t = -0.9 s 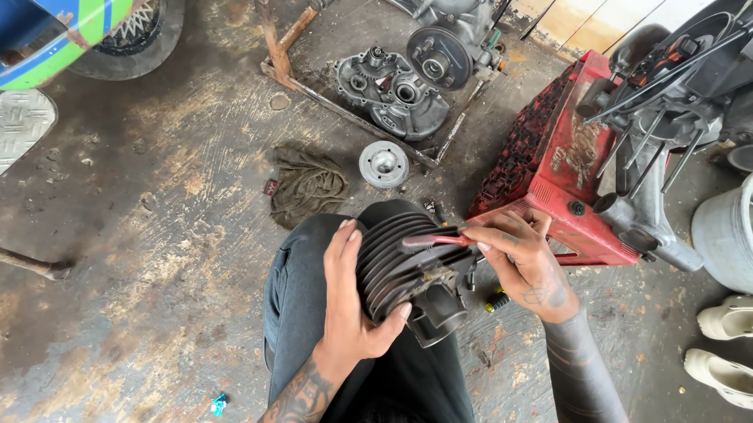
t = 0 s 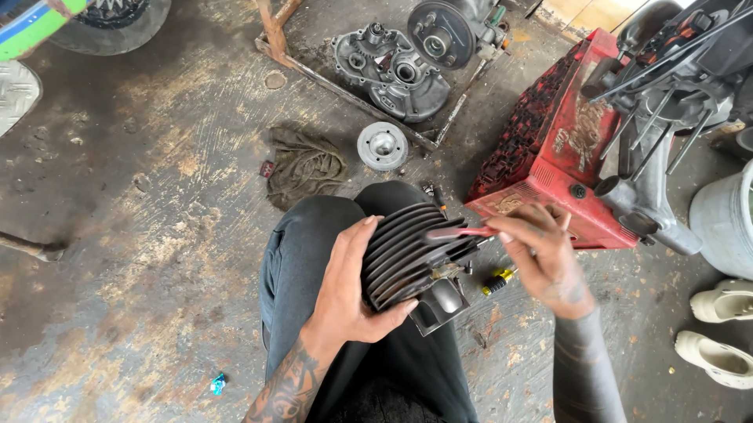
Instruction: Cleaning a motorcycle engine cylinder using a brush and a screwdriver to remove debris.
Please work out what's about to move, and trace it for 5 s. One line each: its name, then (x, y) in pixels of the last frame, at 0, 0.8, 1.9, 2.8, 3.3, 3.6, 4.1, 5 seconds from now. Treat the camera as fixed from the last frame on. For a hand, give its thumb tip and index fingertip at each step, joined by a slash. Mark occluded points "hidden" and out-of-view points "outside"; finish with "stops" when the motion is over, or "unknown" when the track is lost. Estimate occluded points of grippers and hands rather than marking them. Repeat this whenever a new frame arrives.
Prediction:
finned engine cylinder: (414, 264) (416, 277) (423, 286) (420, 278) (418, 282) (419, 284) (420, 292) (429, 230)
red toothbrush: (466, 231) (505, 212) (464, 237) (505, 250) (480, 243) (483, 248) (488, 251) (509, 229)
left hand: (410, 302)/(375, 222) (413, 315)/(374, 238) (407, 324)/(395, 250) (395, 322)/(384, 239) (396, 331)/(383, 245) (395, 337)/(386, 248) (397, 338)/(386, 256) (424, 248)/(393, 171)
right hand: (499, 236)/(487, 225) (537, 225)/(526, 206) (477, 238)/(467, 232) (519, 246)/(513, 248) (503, 248)/(496, 241) (506, 251)/(499, 244) (513, 258)/(504, 248) (525, 246)/(520, 234)

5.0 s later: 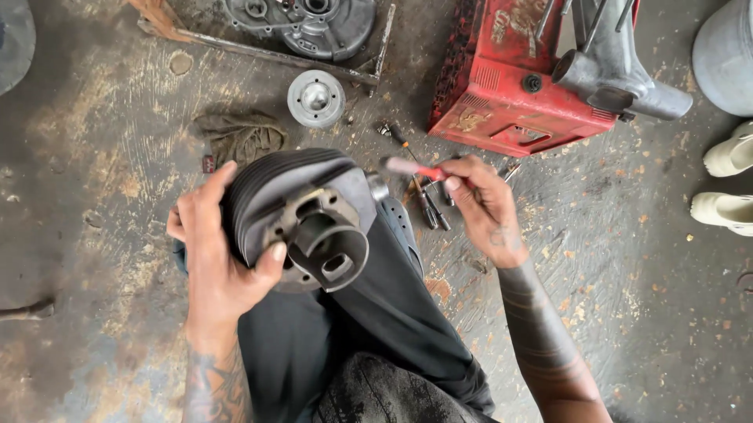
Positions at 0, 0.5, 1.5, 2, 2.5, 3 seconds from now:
finned engine cylinder: (300, 220) (304, 205) (282, 215) stops
red toothbrush: (424, 170) (409, 174) (390, 215) (368, 243) (319, 266) (312, 260)
left hand: (292, 246)/(235, 168) (272, 210)/(249, 166) (314, 272)/(215, 186) (318, 281)/(220, 184) (326, 270)/(219, 191) (329, 278)/(219, 193)
right hand: (447, 183)/(437, 172) (431, 185)/(420, 174) (410, 201)/(401, 195) (390, 245)/(379, 230) (343, 300)/(337, 284) (337, 296)/(334, 279)

